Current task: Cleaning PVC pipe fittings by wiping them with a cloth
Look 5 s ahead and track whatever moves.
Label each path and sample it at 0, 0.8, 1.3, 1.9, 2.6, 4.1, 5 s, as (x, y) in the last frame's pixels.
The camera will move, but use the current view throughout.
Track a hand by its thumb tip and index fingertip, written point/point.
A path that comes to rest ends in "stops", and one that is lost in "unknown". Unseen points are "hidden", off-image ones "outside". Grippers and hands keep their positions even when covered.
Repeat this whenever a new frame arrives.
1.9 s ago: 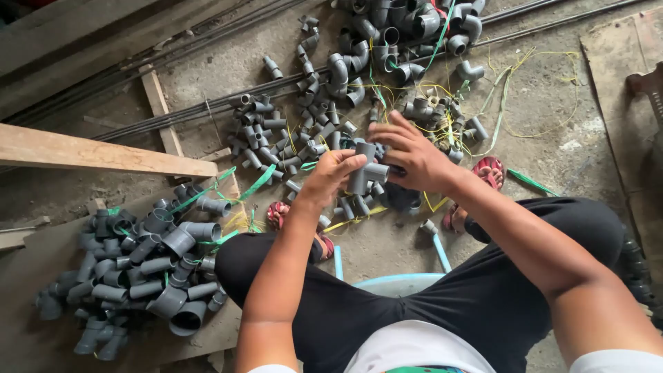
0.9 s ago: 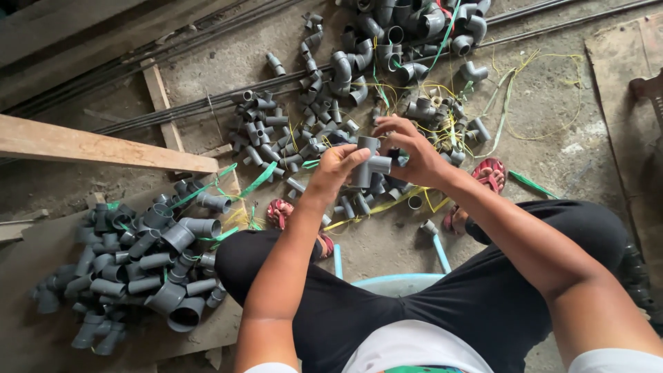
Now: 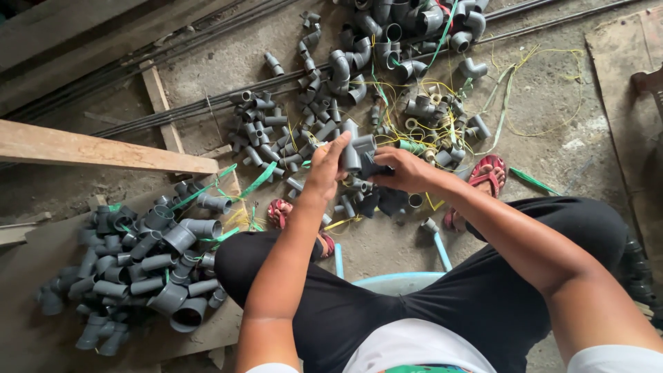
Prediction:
gray PVC tee fitting: (353, 145) (353, 140) (355, 146) (363, 143) (361, 159) (370, 159) (367, 140)
dark blue-gray cloth: (383, 186) (377, 145) (390, 162) (393, 187) (398, 144) (404, 153) (407, 175)
left hand: (350, 134)/(353, 149) (348, 137)/(355, 148) (357, 142)/(348, 153) (360, 148)/(355, 145) (343, 139)/(359, 159) (357, 139)/(348, 169) (374, 158)/(351, 134)
right hand: (367, 182)/(376, 173) (374, 167)/(370, 143) (386, 177)/(400, 171) (392, 168)/(383, 164) (379, 166)/(391, 165) (395, 174)/(408, 169) (387, 147)/(392, 150)

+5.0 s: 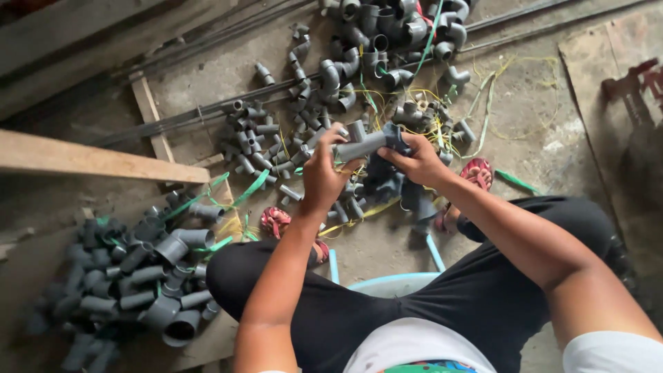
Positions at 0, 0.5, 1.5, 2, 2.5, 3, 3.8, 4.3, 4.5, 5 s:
gray PVC tee fitting: (358, 144) (369, 155) (366, 164) (350, 149) (351, 152) (363, 157) (354, 160) (352, 158) (356, 156) (357, 161)
dark blue-gray cloth: (399, 176) (401, 197) (391, 198) (403, 176) (394, 188) (408, 157) (423, 162) (422, 164) (388, 194) (391, 188)
yellow string: hidden hidden hidden hidden hidden hidden hidden hidden (313, 164) (322, 177)
left hand: (366, 161)/(343, 139) (362, 167)/(358, 144) (352, 162)/(357, 171) (343, 165)/(336, 145) (350, 160)/(347, 143) (360, 165)/(354, 149) (342, 154)/(351, 162) (341, 151)/(347, 162) (346, 156)/(350, 157) (359, 170)/(353, 147)
right hand: (378, 150)/(383, 153) (384, 167)/(384, 161) (380, 178)/(375, 172) (402, 151)/(396, 140) (384, 173)/(357, 136) (396, 126)/(403, 117) (371, 176)/(361, 150) (372, 178)/(359, 149) (370, 175)/(361, 144) (376, 181)/(368, 141)

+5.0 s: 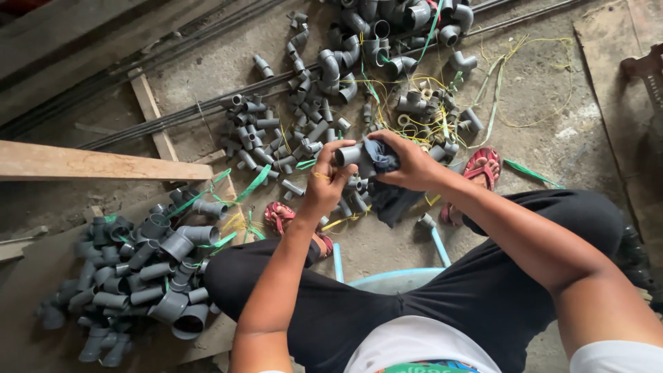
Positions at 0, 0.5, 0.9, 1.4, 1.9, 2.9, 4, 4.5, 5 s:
gray PVC tee fitting: (354, 157) (354, 153) (360, 165) (350, 138) (358, 141) (348, 152) (353, 154) (360, 146) (359, 170)
dark blue-gray cloth: (391, 184) (405, 169) (403, 193) (384, 178) (393, 162) (386, 198) (385, 177) (388, 179) (402, 169)
yellow string: (319, 175) (305, 173) (325, 176) (321, 161) (317, 164) hidden hidden hidden hidden
left hand: (357, 167)/(351, 143) (341, 166)/(339, 140) (358, 171)/(352, 140) (345, 149)/(344, 140) (341, 147)/(347, 143) (336, 143)/(340, 144) (337, 137)/(347, 165) (361, 161)/(354, 137) (341, 145)/(353, 163)
right hand: (376, 177)/(367, 135) (407, 114)/(402, 104) (374, 176)/(368, 162) (370, 157)/(376, 157) (391, 128)/(387, 116) (363, 184)/(353, 163) (364, 170)/(369, 156) (377, 148)/(380, 150) (388, 192)/(393, 173)

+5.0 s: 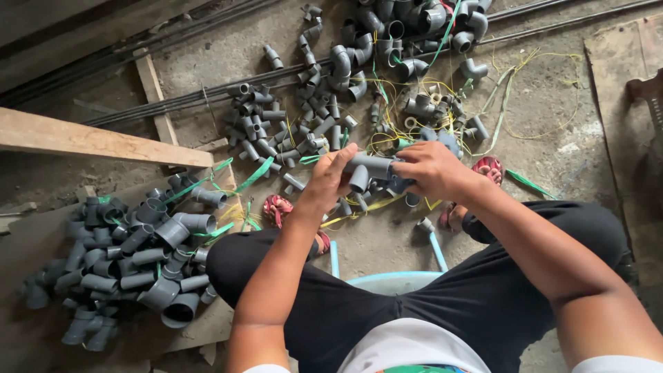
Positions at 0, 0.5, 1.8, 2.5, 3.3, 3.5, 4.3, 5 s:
gray PVC tee fitting: (370, 169) (377, 144) (363, 152) (339, 141) (357, 145) (358, 145) (398, 128) (390, 148)
dark blue-gray cloth: (414, 171) (401, 180) (407, 155) (421, 152) (415, 175) (414, 174) (421, 172) (418, 182)
left hand: (354, 142)/(364, 161) (371, 161)/(366, 132) (350, 143)/(352, 160) (328, 132)/(344, 149) (363, 159)/(350, 137) (362, 158)/(352, 137) (341, 142)/(346, 142) (366, 162)/(365, 163)
right hand: (399, 193)/(404, 175) (389, 164)/(394, 155) (409, 172)/(405, 156) (424, 132)/(423, 125) (405, 140)/(404, 147) (412, 149)/(392, 116) (419, 128)/(421, 106) (407, 142)/(401, 138)

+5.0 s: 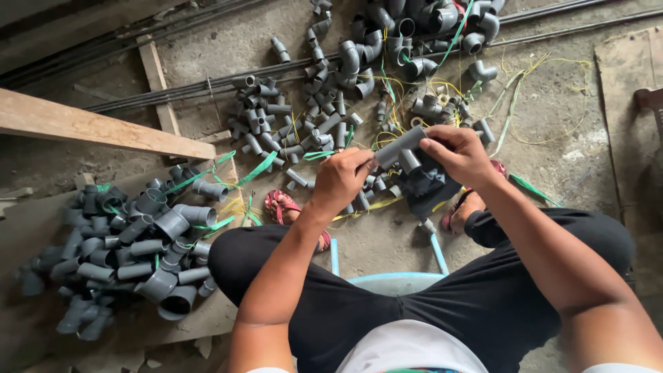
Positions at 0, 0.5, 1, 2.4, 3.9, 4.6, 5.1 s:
gray PVC tee fitting: (401, 149) (387, 159) (386, 168) (392, 179) (274, 167) stops
dark blue-gray cloth: (428, 184) (423, 190) (426, 195) (423, 185) (415, 192) (374, 208) (366, 203)
yellow string: hidden (357, 159) hidden (403, 159) (219, 165) (161, 195) (159, 177)
left hand: (375, 163)/(374, 163) (356, 160)/(367, 136) (382, 172)/(377, 177) (403, 181)/(410, 161) (80, 176)/(83, 151) (41, 246)/(56, 240) (43, 211)/(58, 205)
right hand: (418, 144)/(412, 140) (407, 159)/(399, 158) (402, 183)/(394, 173) (408, 159)/(406, 160) (399, 173)/(386, 166) (347, 220)/(333, 206) (332, 208)/(320, 192)

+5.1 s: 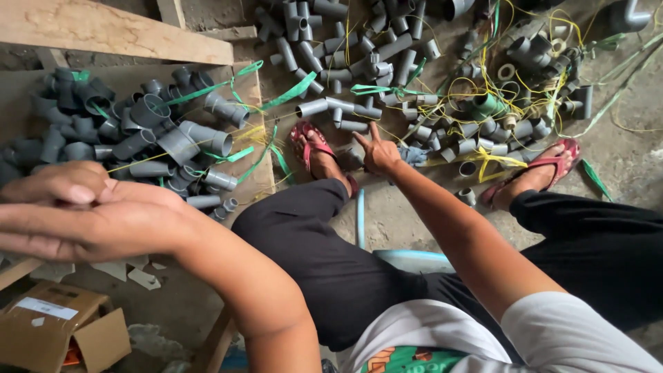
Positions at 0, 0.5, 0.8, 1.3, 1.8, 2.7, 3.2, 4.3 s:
gray PVC tee fitting: (313, 107) (313, 107) (313, 107) (313, 107) (464, 89) (531, 127) (502, 128) (477, 146)
dark blue-gray cloth: (407, 157) (405, 157) (407, 158) (450, 164) (582, 205) (659, 282) (652, 276) (604, 221)
gray PVC tee fitting: (357, 151) (355, 136) (360, 148) (426, 124) (585, 141) outside outside (634, 144)
yellow string: (186, 147) (203, 125) (204, 127) (291, 134) (384, 86) (525, 130) (514, 98) (514, 102)
gray PVC tee fitting: (340, 108) (340, 108) (340, 108) (340, 108) (492, 92) hidden hidden hidden
left hand: (5, 216)/(29, 197) (38, 160)/(58, 118) (50, 143)/(81, 103) (244, 70)/(272, 78) (375, 74)/(363, 84) (513, 144)/(487, 163) (513, 136)/(508, 140) (467, 129)/(494, 114)
right hand: (367, 154)/(354, 131) (361, 159)/(349, 145) (360, 160)/(361, 158) (438, 131)/(432, 130) (611, 166)/(595, 164) outside outside (606, 186)/(608, 137)

